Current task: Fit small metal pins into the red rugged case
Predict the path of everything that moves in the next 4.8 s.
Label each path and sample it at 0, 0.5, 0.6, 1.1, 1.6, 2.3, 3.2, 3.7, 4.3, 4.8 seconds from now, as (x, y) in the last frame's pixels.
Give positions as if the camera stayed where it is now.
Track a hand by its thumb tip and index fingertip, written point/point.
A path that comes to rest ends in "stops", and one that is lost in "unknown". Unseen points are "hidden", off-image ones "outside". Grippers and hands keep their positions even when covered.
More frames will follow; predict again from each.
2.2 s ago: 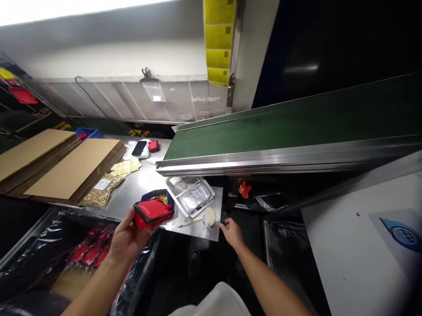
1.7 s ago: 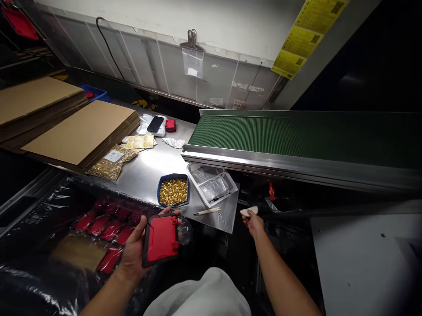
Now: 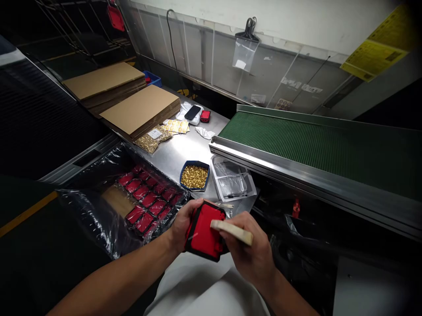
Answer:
red and black rugged case: (207, 231) (205, 234) (206, 236) (207, 232) (201, 234) (198, 237) (201, 254) (199, 257) (200, 246) (193, 247)
beige flat pressing tool: (232, 232) (253, 219) (249, 216) (241, 209) stops
metal nail clippers: hidden hidden hidden hidden hidden (235, 227) (236, 231) (231, 234) (238, 243) (242, 249)
small clear plastic bag: (226, 209) (232, 221) (230, 217) (228, 220) (223, 228) (219, 230) (221, 221) (217, 217) (223, 230) (219, 246)
left hand: (203, 201)/(217, 209) (197, 200)/(217, 208) (195, 202)/(214, 206) (192, 204)/(210, 206) (190, 206)/(209, 208) (188, 205)/(205, 211) (194, 212)/(213, 219) (194, 217)/(211, 225) (191, 209)/(215, 221) (187, 208)/(214, 227)
right hand: (229, 239)/(227, 233) (250, 213)/(255, 217) (248, 212)/(252, 213) (243, 212)/(247, 209) (229, 214)/(235, 213) (235, 226)/(234, 225) (231, 240)/(237, 224) (227, 243)/(228, 232) (243, 242)/(238, 235) (241, 231)/(234, 231)

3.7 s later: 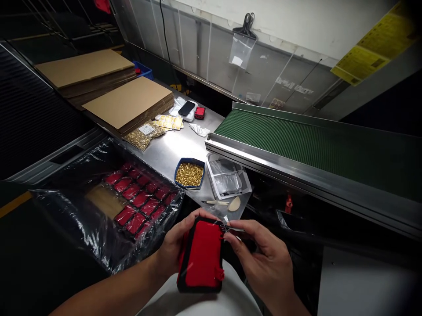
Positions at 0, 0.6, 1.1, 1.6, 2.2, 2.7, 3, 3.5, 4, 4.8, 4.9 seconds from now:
red and black rugged case: (202, 255) (203, 243) (196, 245) (194, 255) (197, 259) (198, 261) (199, 257) (205, 246) (210, 256) (221, 248) (221, 251)
metal nail clippers: (233, 230) (238, 239) (242, 244) (246, 225) (233, 229) (230, 232) (234, 231) hidden hidden (251, 258) (250, 260)
small clear plastic bag: (219, 213) (226, 226) (223, 242) (220, 230) (214, 219) (211, 214) (197, 206) (173, 191) (192, 188) (220, 203) (221, 200)
left hand: (196, 213)/(213, 221) (191, 205)/(218, 218) (187, 205)/(216, 223) (184, 213)/(204, 220) (187, 218)/(207, 223) (190, 220)/(208, 223) (191, 214)/(211, 223) (212, 287)/(203, 223) (201, 214)/(210, 218) (220, 308)/(232, 217) outside/(232, 219)
right hand: (231, 239)/(231, 227) (245, 236)/(238, 230) (241, 226)/(233, 226) (238, 230)/(244, 207) (227, 237)/(236, 224) (224, 239)/(232, 230) (231, 237)/(239, 234) (232, 225)/(224, 234) (225, 257)/(225, 241) (227, 277)/(237, 232) (230, 274)/(237, 234)

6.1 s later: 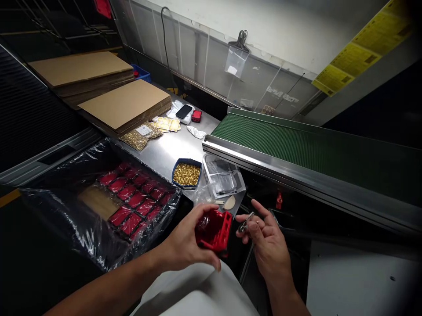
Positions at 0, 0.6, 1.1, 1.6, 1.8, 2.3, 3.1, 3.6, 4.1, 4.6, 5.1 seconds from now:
red and black rugged case: (214, 231) (213, 262) (210, 268) (208, 278) (206, 278) (207, 279) (209, 267) (209, 265) (205, 259) (186, 247) (180, 253)
metal nail clippers: (246, 223) (258, 241) (256, 251) (256, 257) (254, 258) (256, 255) (256, 244) (252, 247) (261, 230) (235, 223) (237, 221)
small clear plastic bag: (206, 198) (209, 193) (209, 195) (206, 201) (205, 198) (206, 195) (197, 187) (197, 189) (201, 186) (189, 222) (187, 223)
left hand: (224, 270)/(220, 209) (215, 300)/(232, 232) (213, 313)/(230, 238) (199, 314)/(233, 245) (196, 312)/(231, 244) (196, 304)/(231, 241) (212, 296)/(225, 234) (212, 291)/(222, 236) (211, 286)/(217, 230) (192, 229)/(190, 223) (191, 224)/(183, 233)
right hand: (250, 222)/(250, 207) (261, 249)/(264, 235) (259, 259)/(263, 249) (261, 265)/(262, 251) (257, 272)/(258, 254) (261, 261)/(260, 250) (265, 255)/(264, 241) (259, 260)/(260, 243) (267, 232)/(264, 220) (233, 223)/(235, 222) (235, 222)/(235, 221)

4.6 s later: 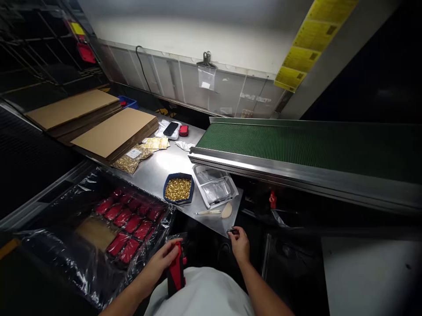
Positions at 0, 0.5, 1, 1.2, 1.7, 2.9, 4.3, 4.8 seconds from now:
red and black rugged case: (176, 268) (172, 276) (186, 249) (186, 255) (180, 264) (180, 257) (181, 268) (179, 276)
metal nail clippers: (233, 232) (236, 229) (215, 226) (189, 239) (178, 239) (181, 241) (176, 237) (175, 243)
left hand: (179, 247)/(182, 240) (181, 241)/(175, 252) (175, 219)/(191, 226) (168, 217)/(191, 222) (167, 216)/(193, 223) (159, 218)/(185, 219) (168, 214)/(193, 223) (173, 219)/(195, 230)
right hand: (231, 232)/(233, 230) (233, 230)/(235, 229) (216, 232)/(215, 229) (191, 245)/(192, 241) (181, 247)/(181, 242) (180, 247)/(181, 246) (181, 244)/(175, 240) (180, 249)/(174, 247)

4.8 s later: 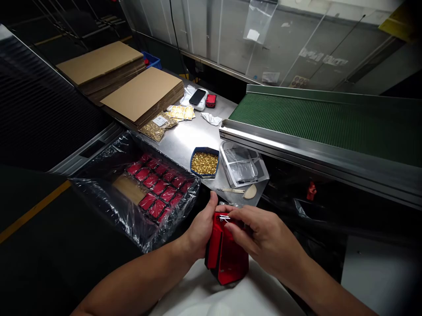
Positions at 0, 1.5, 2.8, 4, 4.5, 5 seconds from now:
red and black rugged case: (226, 248) (241, 230) (251, 227) (246, 227) (247, 227) (250, 226)
metal nail clippers: (226, 219) (260, 202) (265, 205) (258, 202) (261, 205) (275, 201)
small clear plastic bag: hidden (212, 187) (243, 197) (236, 195) (238, 193) (229, 193)
left hand: (215, 193)/(241, 208) (221, 210)/(230, 205) (241, 215)/(242, 221) (246, 208)/(245, 215) (250, 218)/(244, 213) (232, 198)/(236, 211)
right hand: (232, 225)/(224, 222) (271, 200)/(256, 207) (273, 200)/(265, 205) (262, 200)/(257, 210) (263, 201)/(261, 207) unknown

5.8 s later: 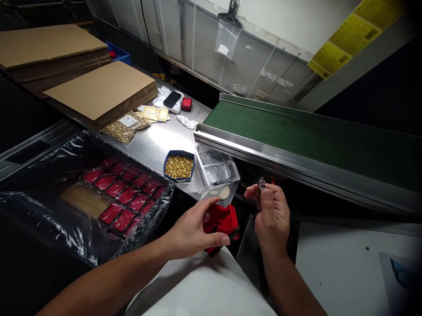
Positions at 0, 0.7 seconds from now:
metal nail clippers: (260, 189) (222, 205)
small clear plastic bag: (216, 194) (204, 191)
left hand: (229, 240)/(220, 199) (216, 246)/(221, 200)
right hand: (265, 192)/(257, 188) (220, 207)/(222, 207)

